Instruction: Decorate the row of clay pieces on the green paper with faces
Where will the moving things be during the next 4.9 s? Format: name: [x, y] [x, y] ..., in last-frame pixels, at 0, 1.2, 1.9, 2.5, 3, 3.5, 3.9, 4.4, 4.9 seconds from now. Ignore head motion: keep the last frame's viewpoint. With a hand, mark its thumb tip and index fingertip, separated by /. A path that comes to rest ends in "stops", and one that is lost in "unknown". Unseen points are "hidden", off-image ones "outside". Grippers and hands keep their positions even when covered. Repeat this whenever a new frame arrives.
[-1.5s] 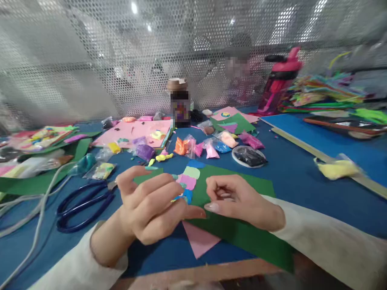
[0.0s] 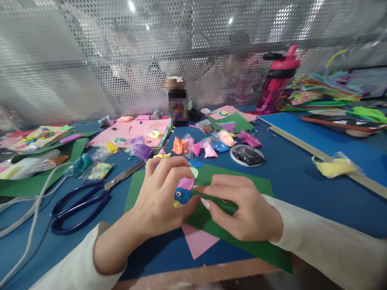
left hand: [195, 190]/[193, 178] [191, 195]/[193, 189] [189, 191]/[200, 187] [190, 190]/[200, 189] [191, 193]/[202, 187] [192, 190]/[202, 189] [189, 188]/[201, 181] [187, 179]/[192, 178] [186, 179]/[193, 176]
right hand: [208, 200]/[196, 197] [204, 191]/[208, 206] [205, 188]/[206, 200] [205, 189]/[219, 206] [204, 187]/[220, 206] [205, 189]/[223, 205] [204, 182]/[208, 198] [208, 180]/[201, 188] [209, 178]/[208, 193]

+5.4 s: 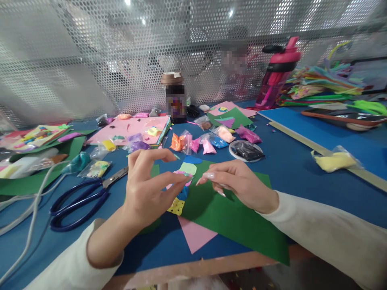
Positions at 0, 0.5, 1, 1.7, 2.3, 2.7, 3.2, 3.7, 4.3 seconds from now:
right hand: [206, 173]/[210, 190] [206, 175]/[201, 190] [204, 175]/[201, 187] [204, 178]/[200, 188] [204, 178]/[199, 189] [204, 179]/[199, 190] [205, 180]/[200, 191] [204, 183]/[207, 195] [203, 183]/[207, 196]

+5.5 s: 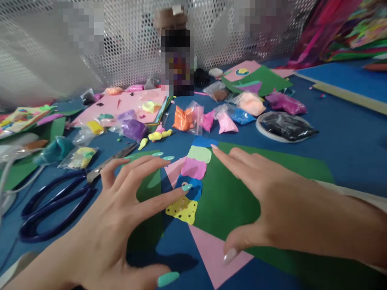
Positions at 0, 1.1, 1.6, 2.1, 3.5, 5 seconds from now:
left hand: [166, 260]/[186, 195] [180, 261]/[188, 193] [181, 261]/[188, 195] [182, 252]/[189, 182] [184, 168]/[201, 148] unknown

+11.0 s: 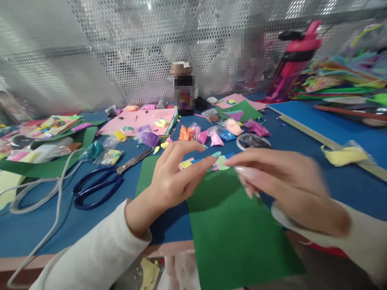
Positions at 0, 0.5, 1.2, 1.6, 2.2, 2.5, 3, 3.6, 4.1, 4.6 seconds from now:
left hand: [202, 164]/[215, 161] [210, 168]/[218, 163] [210, 168]/[213, 172] [209, 167]/[210, 171] [205, 159]/[208, 158] [207, 162]/[212, 158] [206, 164]/[211, 165] [205, 176]/[223, 160] [205, 176]/[223, 161] [209, 173]/[221, 162]
right hand: [225, 174]/[224, 177] [215, 168]/[228, 189] [215, 164]/[223, 188] [214, 163]/[225, 184] [218, 156]/[219, 171] [219, 157]/[226, 174] [218, 161]/[207, 160] [222, 161]/[217, 171] [221, 163]/[219, 174] [220, 164]/[214, 172]

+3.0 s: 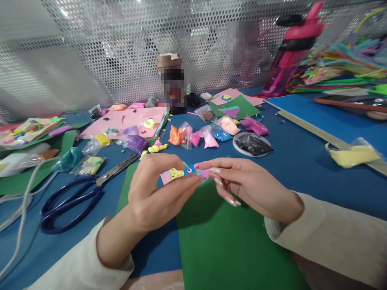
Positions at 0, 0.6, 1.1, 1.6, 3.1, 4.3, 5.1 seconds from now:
left hand: [195, 177]/[201, 180] [194, 193]/[215, 174] [194, 191]/[215, 174] [200, 187]/[213, 174] [189, 172]/[201, 168] [188, 171]/[194, 173] [184, 166]/[187, 166]
right hand: [210, 171]/[197, 170] [214, 174]/[208, 185] [213, 176]/[211, 189] [212, 177]/[205, 185] [221, 170]/[208, 179] [204, 273]/[183, 216] outside/[190, 234]

